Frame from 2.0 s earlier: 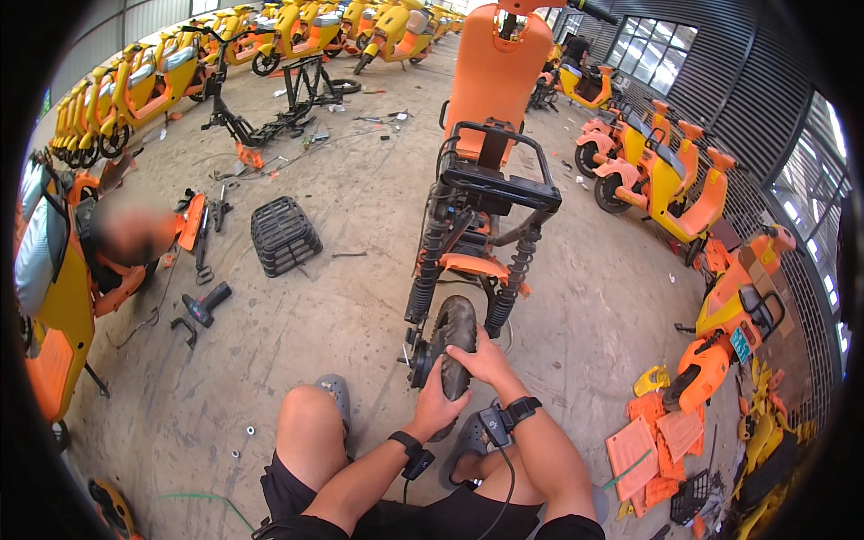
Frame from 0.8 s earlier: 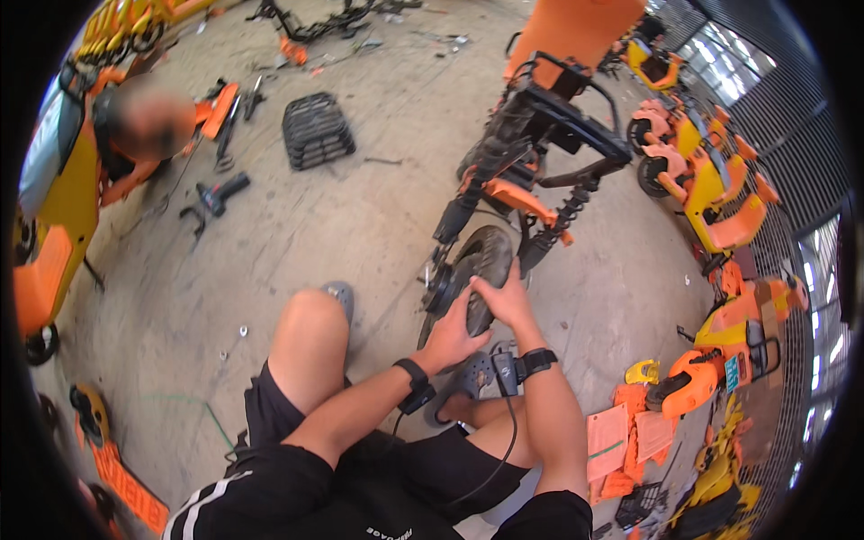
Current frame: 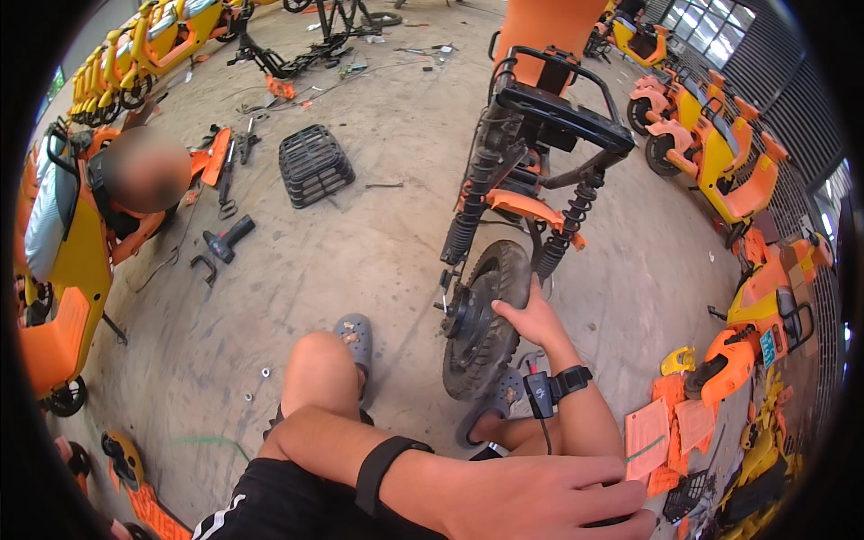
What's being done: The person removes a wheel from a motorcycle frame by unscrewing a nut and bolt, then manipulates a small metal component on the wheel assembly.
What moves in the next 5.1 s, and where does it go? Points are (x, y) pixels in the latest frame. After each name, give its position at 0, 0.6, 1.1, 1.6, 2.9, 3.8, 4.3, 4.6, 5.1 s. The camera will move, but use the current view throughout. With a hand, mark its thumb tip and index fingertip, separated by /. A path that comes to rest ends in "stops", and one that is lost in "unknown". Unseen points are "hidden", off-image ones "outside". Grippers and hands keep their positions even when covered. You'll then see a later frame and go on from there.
small slotted metal plate: hidden hidden hidden hidden (410, 305) (426, 300) (405, 313) (405, 358) hidden
left hand: outside/(633, 530) (600, 538)/outside (587, 534)/outside (572, 539)/outside (421, 305)/(405, 296) (429, 307)/(429, 297) (404, 318)/(403, 317) (402, 359)/(401, 360) (398, 381)/(396, 382)
right hand: (496, 305)/(539, 272) (497, 307)/(541, 275) (497, 306)/(541, 275) (494, 305)/(538, 272) (493, 304)/(534, 271) (473, 302)/(519, 268) stops

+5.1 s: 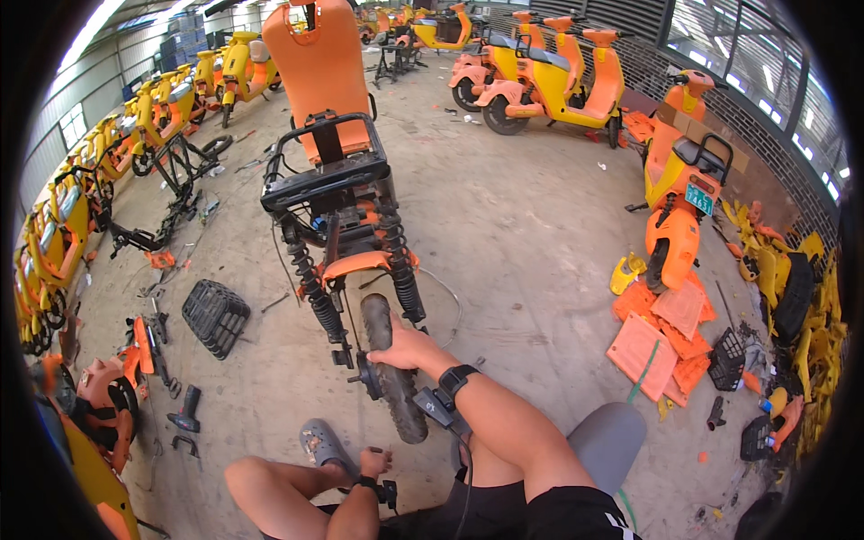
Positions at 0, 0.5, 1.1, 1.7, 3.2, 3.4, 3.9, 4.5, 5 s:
black scooter wheel with hub motor: (391, 369) (399, 366) (400, 369) (396, 369) (385, 369) (400, 367) (416, 362) stops
left hand: (386, 452)/(386, 453) (407, 458)/(399, 455) (437, 460)/(430, 464) (434, 446)/(430, 443) (399, 409)/(407, 415) (410, 416)/(429, 411) (435, 422)/(449, 410) (430, 422)/(442, 420) (426, 421)/(439, 420)
right hand: (369, 359)/(395, 309) (378, 356)/(401, 306) (396, 352)/(421, 307) (393, 344)/(412, 298) (375, 351)/(392, 304) (378, 353)/(400, 303) (393, 351)/(408, 304) (410, 336)/(419, 308) (413, 334)/(429, 301)

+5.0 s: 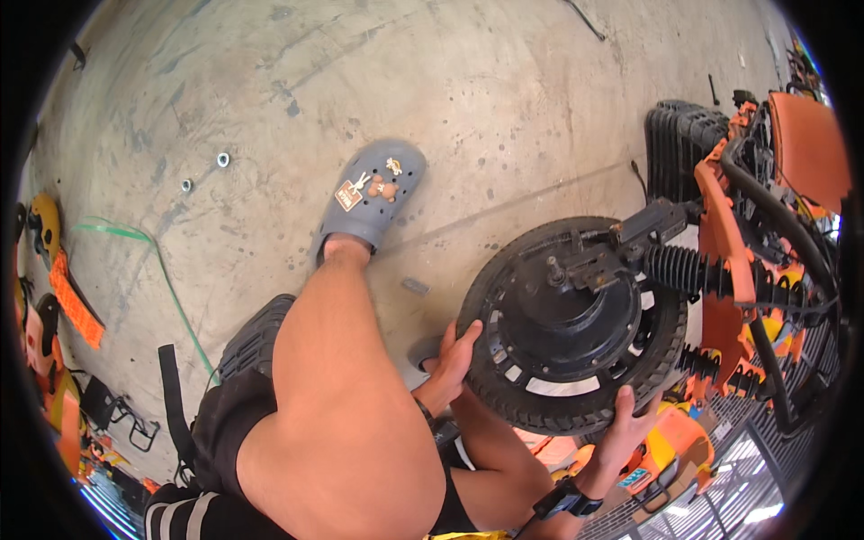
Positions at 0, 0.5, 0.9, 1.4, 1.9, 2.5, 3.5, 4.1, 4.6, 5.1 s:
black scooter wheel with hub motor: (572, 324) (570, 323) (570, 326) (577, 323) (579, 325) (586, 312) (562, 267) (587, 286) (623, 352) (605, 354)
left hand: (476, 322)/(475, 318) (476, 317)/(472, 313) (477, 320)/(475, 316) (485, 310)/(484, 309) (472, 307)/(486, 307) (484, 307)/(502, 310) (480, 297)/(502, 296) (470, 258)/(486, 267) (624, 373)/(639, 312) (612, 363)/(645, 299)
right hand: (626, 387)/(653, 371) (633, 383)/(651, 367) (632, 392)/(649, 377) (642, 382)/(657, 369) (639, 371)/(649, 355) (642, 355)/(660, 353) (666, 389)/(650, 373) (610, 393)/(595, 359) (589, 377)/(581, 359) (579, 382)/(580, 361)

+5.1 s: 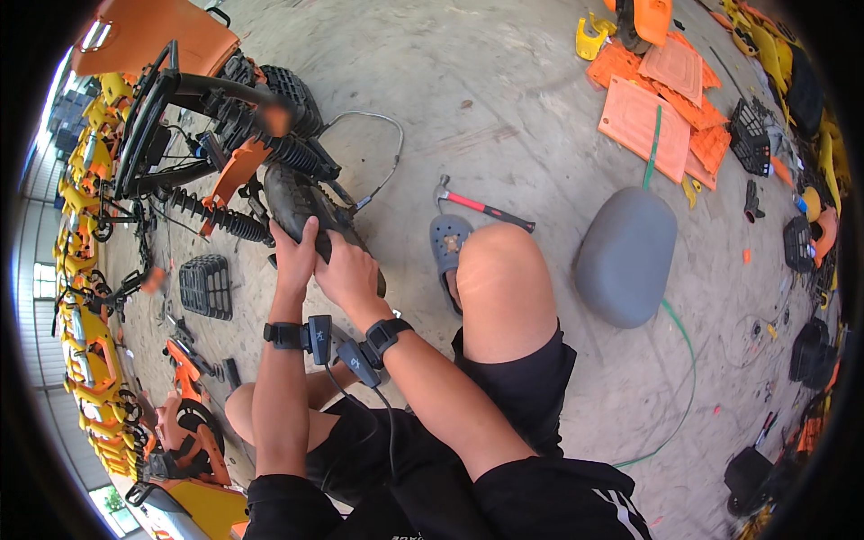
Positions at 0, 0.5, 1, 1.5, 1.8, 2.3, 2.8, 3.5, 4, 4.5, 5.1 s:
black scooter wheel with hub motor: (315, 223) (311, 229) (322, 241) (326, 243) (328, 243) (322, 243) (318, 233) (319, 233) (315, 233) (316, 230) (330, 231)
left hand: (313, 217)/(278, 215) (312, 227)/(281, 224) (311, 229)/(298, 223) (285, 237)/(285, 237) (285, 233)/(285, 231) (273, 233)/(276, 233) (267, 218)/(272, 222) (281, 196)/(290, 214) (282, 195)/(288, 213) (284, 196)/(287, 211) (297, 204)/(286, 218)
right hand: (315, 254)/(331, 236) (331, 253)/(342, 253) (384, 278)/(372, 296) (392, 288)/(378, 298) (401, 282)/(388, 295) (391, 284)/(382, 302) (390, 274)/(378, 289) (399, 268)/(383, 279) (387, 270)/(370, 279) (389, 262)/(373, 274) (399, 262)/(379, 277)

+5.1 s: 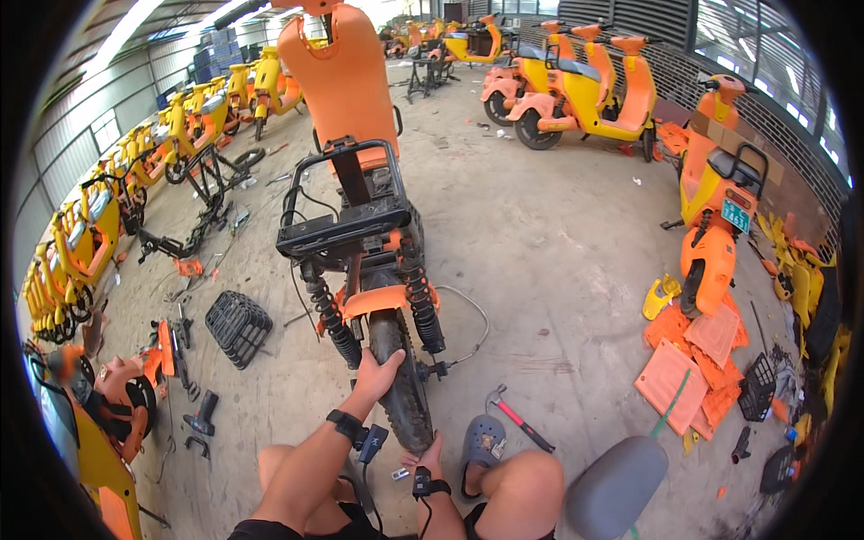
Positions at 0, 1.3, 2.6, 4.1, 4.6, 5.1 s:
silver axle nut: hidden hidden (414, 416) (428, 415) (428, 411) (411, 387)
left hand: (401, 351)/(376, 350) (408, 340)/(381, 339) (395, 350)/(378, 355) (403, 372)/(398, 364) (423, 423)/(429, 402) (416, 402)/(412, 386)
right hand: (435, 432)/(411, 434) (412, 377)/(402, 370) (406, 404)/(403, 394) (425, 395)/(412, 393) (443, 384)/(422, 383) (426, 386)/(412, 392)

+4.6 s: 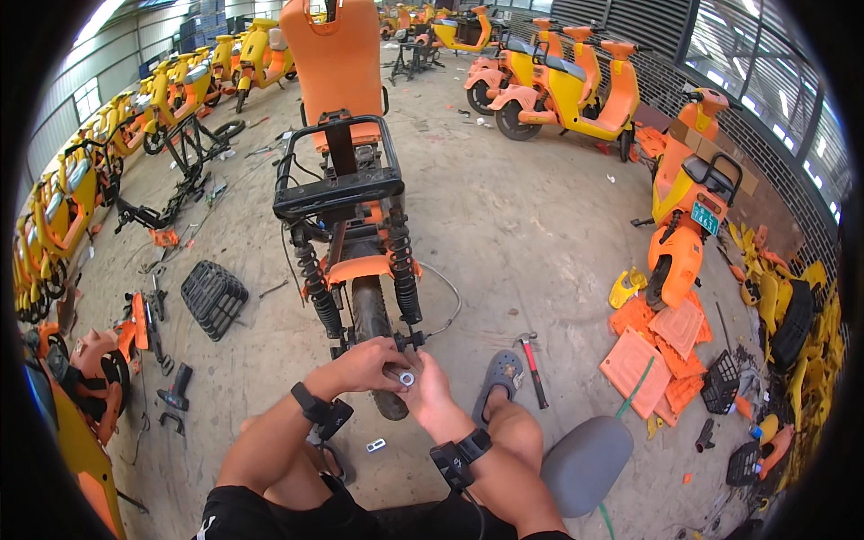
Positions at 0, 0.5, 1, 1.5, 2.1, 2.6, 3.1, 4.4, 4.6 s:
silver axle nut: (406, 378) (391, 354) (391, 359) (385, 353) (399, 356) (394, 376) (394, 377) (384, 380) (383, 382)
left hand: (403, 388)/(408, 369) (396, 368)/(391, 353) (389, 369)/(379, 357) (379, 365)/(373, 355) (391, 349)/(381, 332) (414, 476)/(414, 459) (406, 482)/(406, 466) (394, 490)/(392, 475) (394, 493)/(392, 478)
right hand: (420, 352)/(399, 351) (405, 353)/(391, 359) (395, 357)/(382, 362) (390, 353)/(377, 351) (407, 346)/(394, 345) (398, 358)/(392, 363) (394, 361)/(385, 367) (386, 362)/(378, 369) (386, 364)/(379, 371)

